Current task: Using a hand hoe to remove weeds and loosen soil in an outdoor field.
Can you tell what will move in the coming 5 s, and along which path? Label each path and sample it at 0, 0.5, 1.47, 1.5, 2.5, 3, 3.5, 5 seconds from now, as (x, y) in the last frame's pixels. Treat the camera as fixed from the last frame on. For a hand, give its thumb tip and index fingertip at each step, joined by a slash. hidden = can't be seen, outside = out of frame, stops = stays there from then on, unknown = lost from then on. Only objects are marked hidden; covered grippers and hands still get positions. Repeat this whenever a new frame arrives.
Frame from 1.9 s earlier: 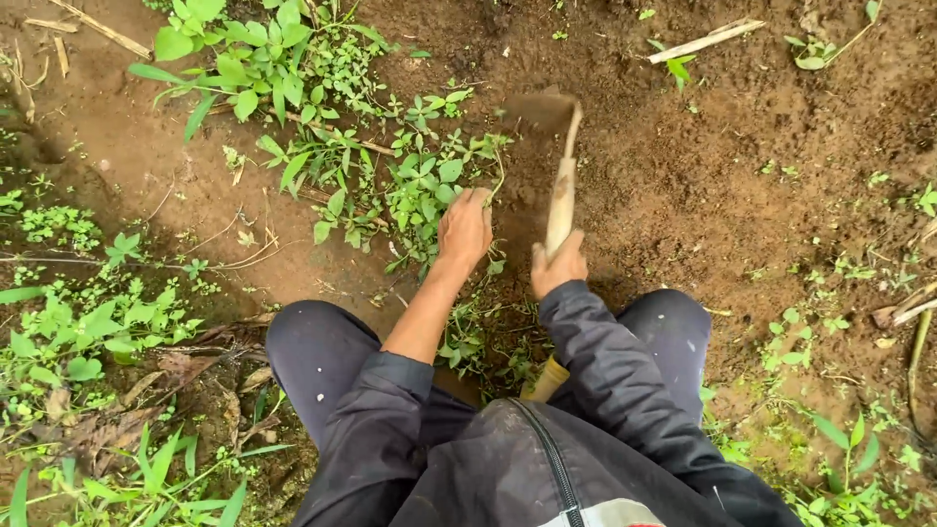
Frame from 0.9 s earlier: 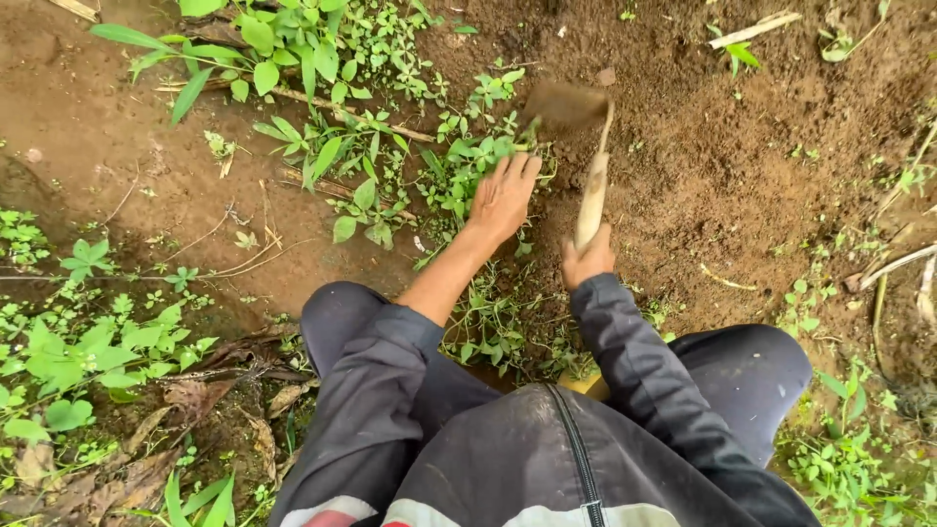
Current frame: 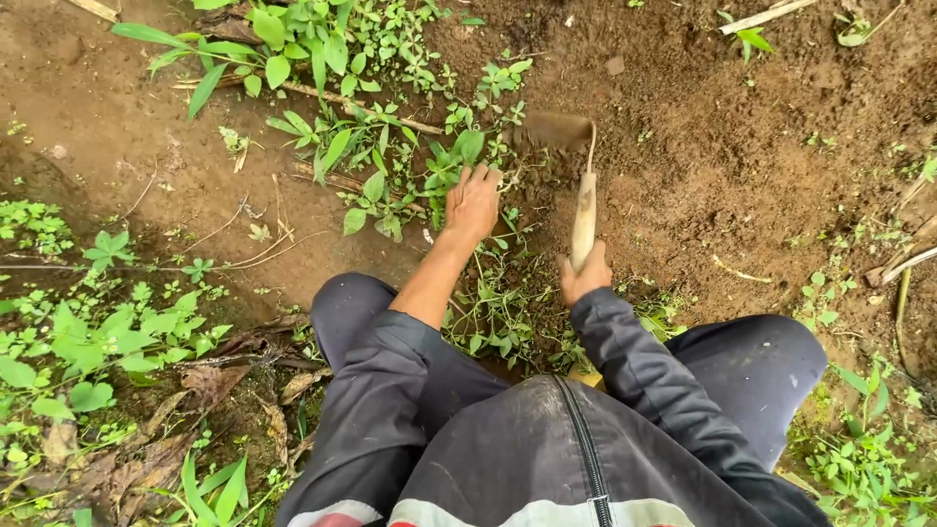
hand hoe with wooden handle: (587, 183) (567, 216) (596, 196) (593, 201) (550, 216) (531, 212) (515, 236) (510, 200)
leafy weed clump: (460, 158) (473, 164) (476, 152) (472, 153) (476, 158) (470, 160) (476, 165) (446, 203)
left hand: (489, 198)/(494, 185) (478, 227)/(484, 214) (479, 206)/(486, 174) (476, 206)/(481, 174) (462, 211)/(461, 197) (470, 221)/(461, 207) (467, 245)/(456, 234) (440, 224)/(434, 214)
right hand: (558, 258)/(581, 250) (544, 290)/(563, 282) (556, 264)/(575, 261) (554, 268)/(572, 265) (520, 285)/(544, 279) (517, 288)/(538, 278) (513, 308)/(529, 296) (490, 274)/(513, 264)

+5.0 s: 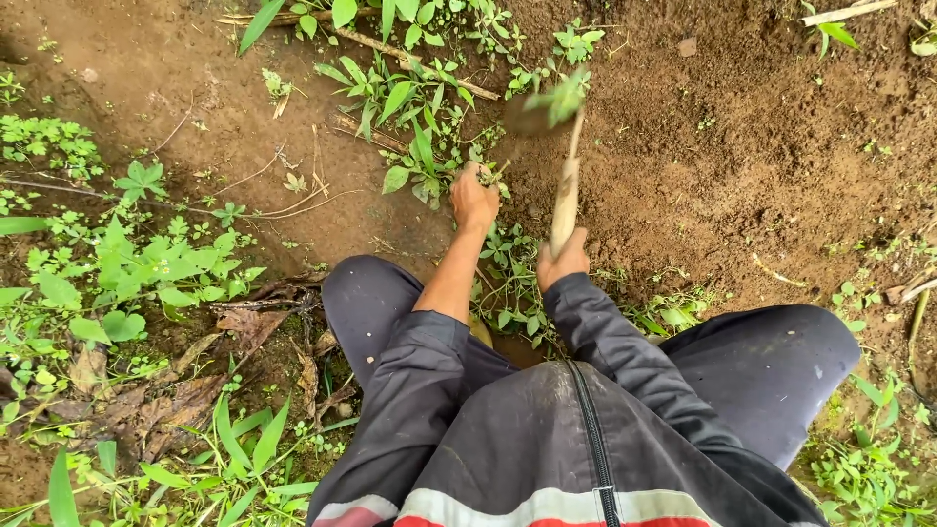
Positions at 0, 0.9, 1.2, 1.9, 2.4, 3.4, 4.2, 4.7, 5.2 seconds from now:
hand hoe with wooden handle: (570, 170) (530, 199) (550, 221) (617, 140) (647, 125) (631, 117) (607, 96) (564, 126) (610, 118)
small weed sprig: hidden hidden (562, 87) (562, 87) (548, 88) (518, 117) (516, 134) (513, 144) (525, 110)
left hand: (490, 190)/(486, 179) (483, 184)/(478, 170) (500, 181)/(490, 170) (556, 132)/(557, 70) (532, 111)/(528, 105) (509, 135)/(504, 133) (516, 152)/(507, 150) (516, 173)/(504, 165) (522, 129)/(513, 127)
right hand: (540, 244)/(563, 237) (530, 273)/(549, 260) (546, 291)/(565, 280) (571, 216)/(595, 212) (594, 197)/(612, 197) (573, 189)/(597, 186) (561, 175)/(586, 170) (552, 208)/(571, 196) (572, 200)/(597, 194)

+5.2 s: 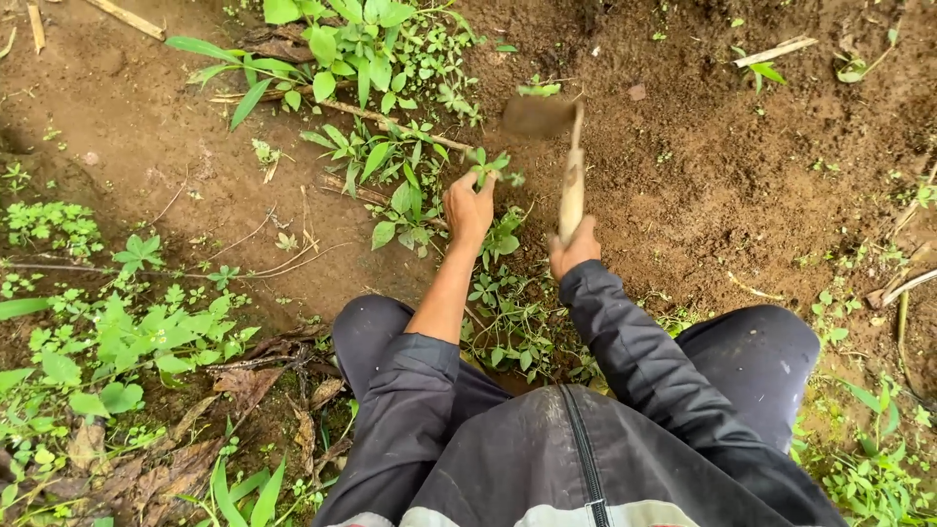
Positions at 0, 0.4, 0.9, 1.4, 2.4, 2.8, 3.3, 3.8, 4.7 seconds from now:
hand hoe with wooden handle: (574, 161) (625, 131) (615, 113) (609, 141) (542, 140) (530, 131) (505, 141) (473, 140) (442, 144)
small weed sprig: (490, 165) (505, 179) (502, 173) (501, 172) (453, 178) (425, 181) (404, 190) (398, 191) (389, 202)
left hand: (493, 179)/(485, 177) (506, 194)/(505, 185) (507, 188)/(506, 178) (504, 184)/(504, 175) (462, 190)/(458, 189) (445, 194)/(441, 192) (431, 199)/(423, 201) (427, 200)/(420, 201) (418, 208)/(416, 210)
right hand: (548, 238)/(571, 230) (568, 199)/(587, 195) (563, 184)/(588, 182) (570, 209)/(582, 205) (520, 213)/(535, 206) (507, 210)/(521, 202) (488, 217)/(507, 209) (470, 213)/(487, 200) (454, 217)/(473, 193)

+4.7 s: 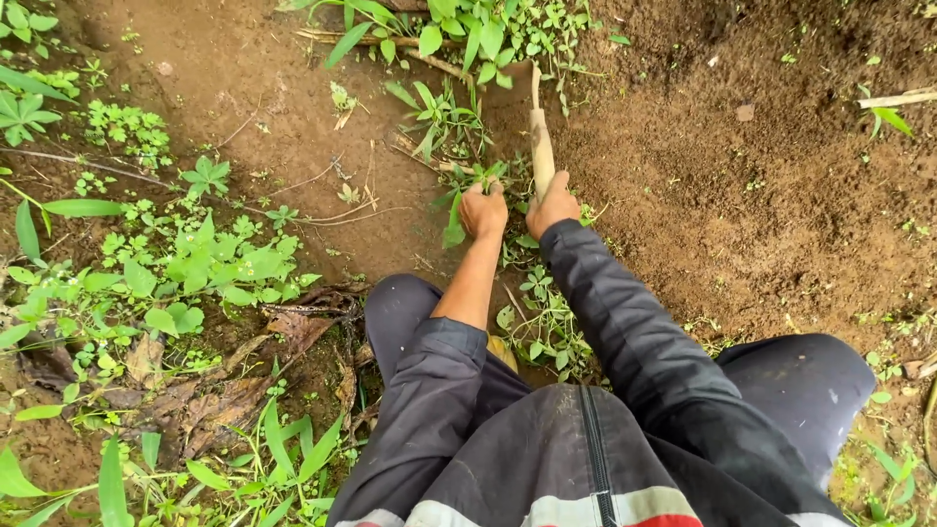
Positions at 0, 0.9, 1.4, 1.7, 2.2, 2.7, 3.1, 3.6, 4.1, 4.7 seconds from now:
hand hoe with wooden handle: (539, 126) (611, 164) (608, 230) (589, 266) (651, 130) (650, 120) (683, 64) (666, 50) (656, 30) (654, 32)
small weed sprig: (483, 176) (511, 185) (524, 178) (556, 166) (532, 110) hidden hidden hidden hidden hidden
broad-leaved weed bunch: (466, 21) (466, 21) (466, 21) (466, 21) (466, 21) (466, 21) (466, 21) (466, 21) (466, 21) outside
left hand: (498, 187)/(492, 189) (518, 202)/(510, 202) (529, 195)/(515, 191) (551, 184)/(545, 176) (540, 134)/(538, 114) (545, 131)/(543, 122) (563, 99)/(547, 82) (577, 115)/(588, 92) (554, 145)/(560, 120) (477, 45)/(475, 46)
right hand: (532, 203)/(557, 183) (592, 243)/(607, 232) (591, 299)/(606, 291) (579, 327)/(595, 319) (595, 196)/(616, 193) (591, 189)/(617, 189) (621, 140)/(646, 141) (611, 126)/(643, 123) (613, 108)/(636, 102) (588, 106)/(610, 109)

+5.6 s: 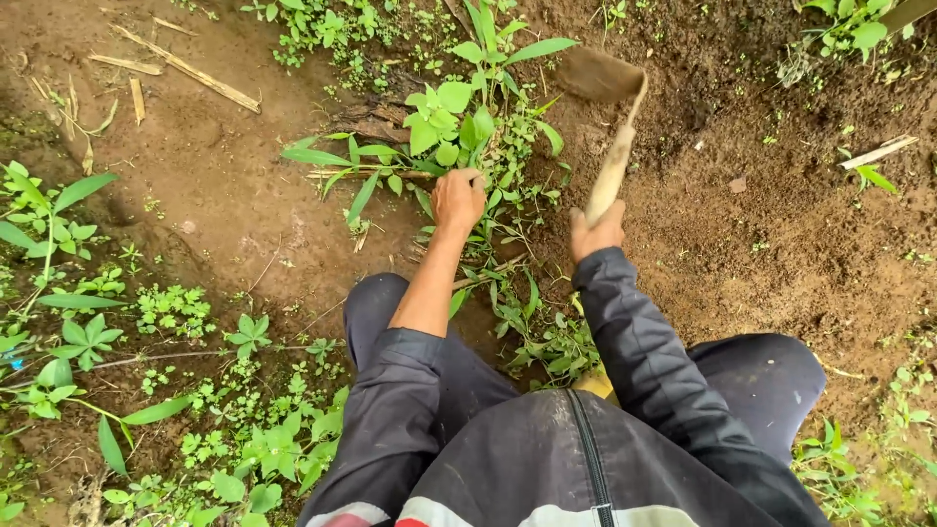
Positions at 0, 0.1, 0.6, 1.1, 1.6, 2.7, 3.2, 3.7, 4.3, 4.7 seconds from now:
hand hoe with wooden handle: (624, 138) (589, 150) (566, 154) (568, 182) (554, 222) (540, 246) (547, 223) (554, 200) (566, 150) (553, 135)
left hand: (480, 183)/(486, 189) (480, 183)/(486, 187) (472, 179)/(480, 191) (461, 178)/(461, 176) (463, 181)/(461, 180) (447, 181)/(449, 178) (441, 182)/(446, 175) (438, 180)/(439, 178) (427, 201)/(436, 198) (452, 193)/(460, 204)
right hand: (576, 212)/(597, 207) (561, 226)/(579, 219) (540, 232)/(559, 222) (547, 254)/(564, 245) (549, 297)/(564, 284) (528, 313)/(547, 305) (524, 291)/(546, 286) (525, 269)/(544, 262) (522, 221)/(543, 212) (509, 207)/(535, 201)

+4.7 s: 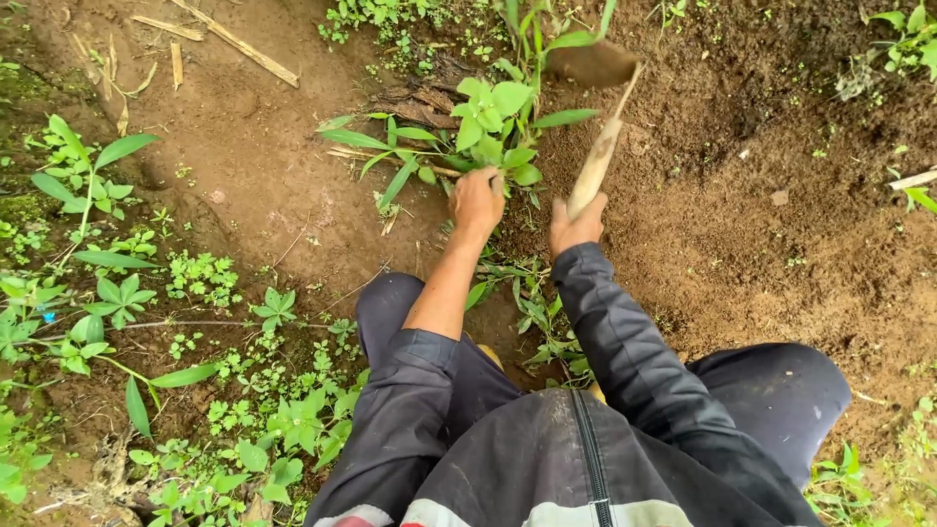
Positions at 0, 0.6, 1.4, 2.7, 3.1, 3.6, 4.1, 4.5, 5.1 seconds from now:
hand hoe with wooden handle: (609, 132) (571, 131) (563, 111) (571, 179) (583, 187) (570, 165) (555, 134) (523, 134) (511, 155)
broad-leaved weed bunch: (492, 124) (453, 165) (457, 167) (455, 196) (455, 198) (459, 205) (453, 198) stops
left hand: (499, 182)/(505, 194) (478, 190)/(473, 186) (480, 186)/(480, 189) (480, 244)/(473, 239) (484, 237)/(475, 238) (471, 219)/(470, 221) (462, 209)/(461, 208) stops
right hand: (556, 201)/(582, 197) (540, 209)/(557, 201) (551, 192)/(568, 181) (546, 251)/(566, 242) (555, 259)/(573, 250) (539, 240)/(554, 233) (525, 213)/(544, 202) (505, 219)/(523, 205) (512, 233)/(526, 217)

